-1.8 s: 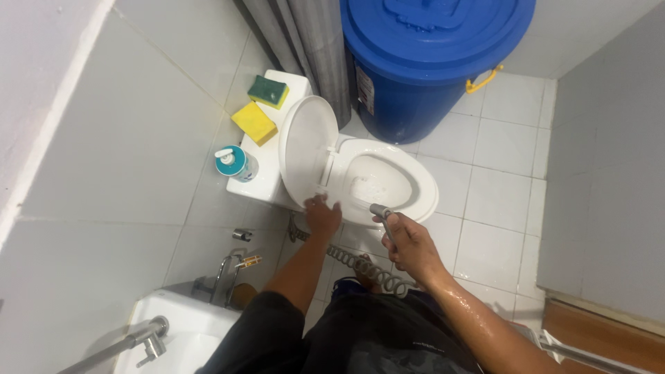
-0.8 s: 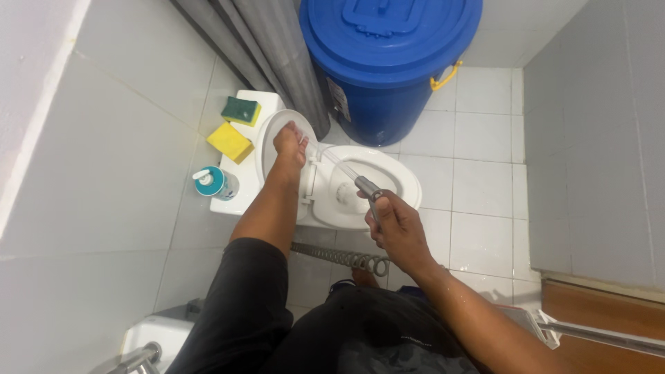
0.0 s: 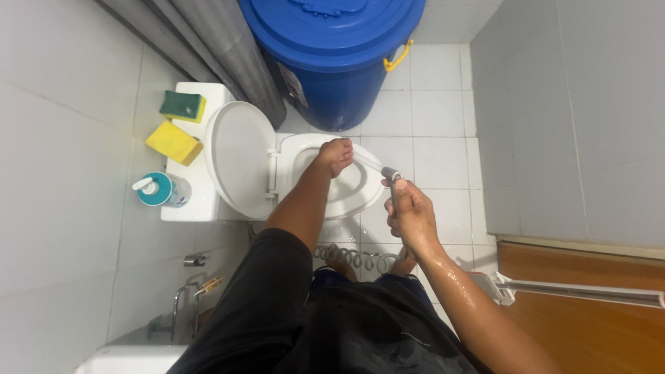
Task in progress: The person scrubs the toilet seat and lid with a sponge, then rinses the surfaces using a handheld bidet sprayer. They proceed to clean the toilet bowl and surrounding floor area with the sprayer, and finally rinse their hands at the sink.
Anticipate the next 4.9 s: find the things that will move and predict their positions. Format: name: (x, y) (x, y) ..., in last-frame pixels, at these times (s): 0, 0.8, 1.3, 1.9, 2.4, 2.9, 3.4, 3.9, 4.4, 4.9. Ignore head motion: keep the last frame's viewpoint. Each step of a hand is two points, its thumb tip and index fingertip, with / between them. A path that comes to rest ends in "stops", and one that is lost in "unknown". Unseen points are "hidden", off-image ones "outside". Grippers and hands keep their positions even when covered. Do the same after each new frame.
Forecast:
chrome handheld bidet sprayer: (394, 183) (428, 187) (418, 212) (355, 221) (342, 211) (369, 190) (425, 179) (460, 182) (423, 166) (352, 157)
white toilet seat: (330, 176) (330, 176) (330, 176) (330, 176) (330, 176) (330, 176) (330, 176) (333, 176) (332, 177) (294, 162)
left hand: (348, 139)/(351, 143) (385, 161)/(385, 165) (367, 206)/(368, 210) (313, 217)/(317, 212) (309, 218)/(314, 217) (314, 212)/(318, 212) (356, 194)/(349, 202) (395, 179)/(371, 181) (361, 160)/(353, 176) (300, 137)/(305, 155)
right hand: (399, 179)/(383, 188) (433, 182)/(416, 191) (421, 202)/(408, 215) (356, 213)/(345, 223) (343, 207)/(333, 216) (373, 191)/(359, 198) (434, 180)/(416, 183) (467, 179)/(450, 188) (433, 164)/(413, 171) (360, 157)/(342, 165)

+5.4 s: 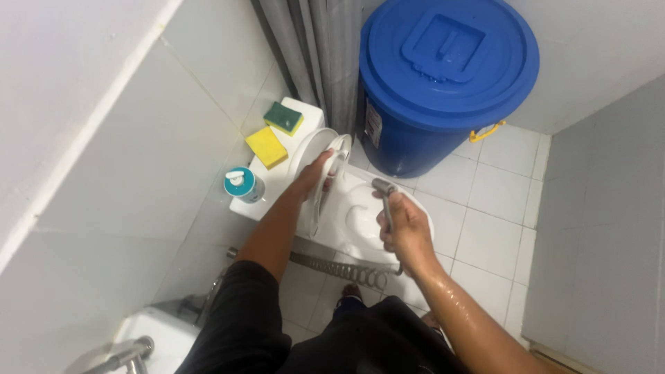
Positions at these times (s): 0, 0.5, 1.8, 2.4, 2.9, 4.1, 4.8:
chrome handheld bidet sprayer: (386, 196) (389, 194) (405, 231) (402, 251) (390, 260) (398, 203) (379, 174)
white toilet seat: (328, 185) (325, 174) (320, 178) (320, 176) (319, 176) (321, 178) (323, 170)
left hand: (330, 150)/(332, 175) (317, 136)/(324, 161) (308, 149)/(311, 134) (307, 148)/(310, 134) (308, 147)/(311, 133) (295, 168)/(303, 139) (289, 129)/(284, 126)
right hand: (395, 192)/(374, 197) (401, 194)/(374, 194) (414, 227)/(391, 234) (411, 248)/(389, 254) (400, 257)/(372, 261) (413, 203)/(378, 203) (392, 172)/(364, 177)

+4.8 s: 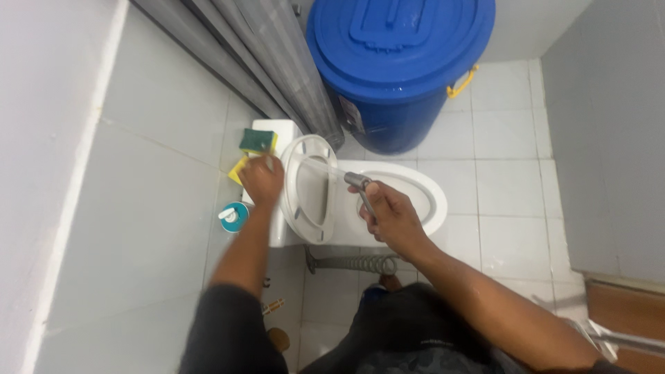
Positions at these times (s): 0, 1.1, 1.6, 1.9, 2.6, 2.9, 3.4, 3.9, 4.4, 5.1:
chrome handheld bidet sprayer: (362, 187) (371, 185) (368, 195) (378, 194) (371, 196) (388, 203) (385, 200) (393, 205) (377, 202) (379, 195)
green and yellow scouring sponge: (259, 140) (300, 154) (299, 144) (304, 132) (308, 152) (306, 144) (301, 162) (320, 150) (261, 141) (269, 155)
plain yellow sponge: (239, 171) (239, 171) (239, 171) (239, 171) (239, 171) (239, 171) (239, 171) (239, 171) (239, 171) (257, 177)
left hand: (273, 160)/(267, 159) (301, 161)/(302, 154) (293, 149)/(298, 144) (306, 141)/(305, 133) (301, 154)/(302, 150) (320, 159)/(317, 159) (315, 176)/(311, 179) (316, 156)/(314, 154) (266, 152)/(255, 136) (279, 152)/(280, 147)
right hand: (372, 183)/(350, 193) (381, 183)/(361, 195) (375, 194)/(357, 203) (387, 195)/(368, 205) (381, 195)/(362, 204) (397, 200)/(376, 210) (394, 199)/(374, 207) (405, 206)/(382, 215) (390, 200)/(364, 213) (390, 192)/(366, 203)

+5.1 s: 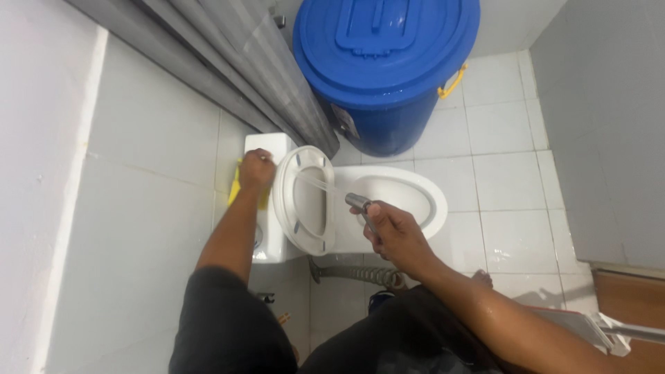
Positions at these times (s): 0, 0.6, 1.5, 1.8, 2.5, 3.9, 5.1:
chrome handheld bidet sprayer: (362, 207) (421, 219) (463, 250) (486, 235) (480, 192) (425, 220) (415, 217)
green and yellow scouring sponge: (257, 166) (263, 179) stops
plain yellow sponge: (245, 189) (259, 205) stops
left hand: (267, 162)/(268, 157) (348, 178)/(351, 177) (379, 237)/(379, 240) (391, 220)/(392, 223) (416, 220)/(418, 225) (415, 250)/(417, 251) (404, 214)/(420, 216)
right hand: (371, 204)/(351, 215) (434, 218)/(408, 222) (469, 246)/(460, 260) (489, 233)/(485, 244) (488, 190)/(476, 202) (428, 216)/(420, 221) (411, 215)/(408, 221)

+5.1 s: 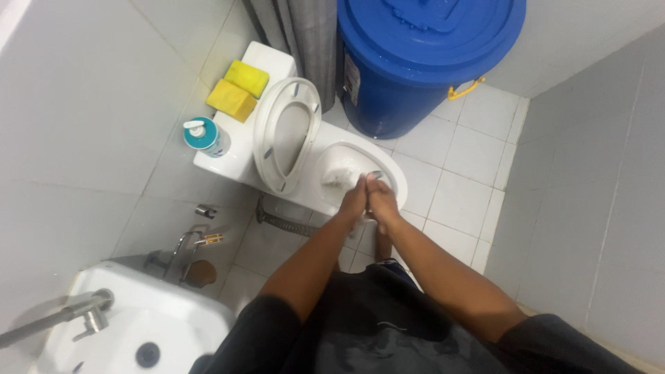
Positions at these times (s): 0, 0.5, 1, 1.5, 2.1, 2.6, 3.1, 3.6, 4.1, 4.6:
chrome handheld bidet sprayer: (372, 183) (371, 193) (389, 186) (371, 189) (374, 199) (373, 196) (364, 195) (318, 258) (315, 273) (349, 262)
left hand: (364, 176)/(375, 186) (365, 200)/(367, 210) (388, 190)/(384, 195) (374, 191)/(368, 196) (375, 193)/(368, 197) (376, 203)/(353, 203) (327, 242)/(322, 241) (306, 283)/(305, 282) (296, 308)/(293, 310) (299, 309)/(296, 311)
right hand: (371, 177)/(364, 184) (376, 167)/(363, 181) (365, 147)/(369, 153) (370, 163)/(362, 177) (377, 181)/(369, 199) (374, 176)/(366, 191) (362, 170)/(355, 187) (316, 264)/(327, 265) (312, 277)/(322, 279) (336, 248)/(341, 259)

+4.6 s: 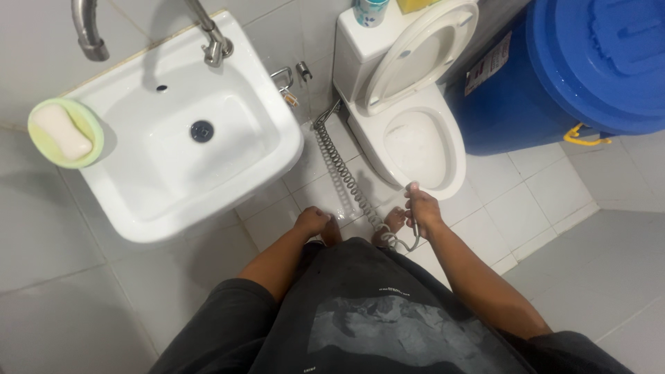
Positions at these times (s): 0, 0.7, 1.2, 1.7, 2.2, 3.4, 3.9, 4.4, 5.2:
chrome handheld bidet sprayer: (412, 203) (373, 201) (426, 174) (467, 175) (483, 156) (480, 153) (475, 158) (477, 165) (472, 167)
white toilet seat: (425, 57) (425, 57) (425, 57) (425, 57) (427, 70) (439, 62) (436, 60) stops
left hand: (329, 217)/(322, 218) (328, 218)/(321, 219) (339, 216)/(332, 217) (390, 106)/(379, 91) (420, 50)/(430, 33) (468, 22)/(438, 6) stops
right hand: (413, 183)/(404, 197) (373, 202)/(372, 203) (426, 178)/(415, 181) (477, 161)/(459, 166) (505, 133)/(483, 142) (505, 134)/(481, 143) (498, 144)/(476, 150) (503, 153)/(481, 154) (500, 154)/(477, 157)

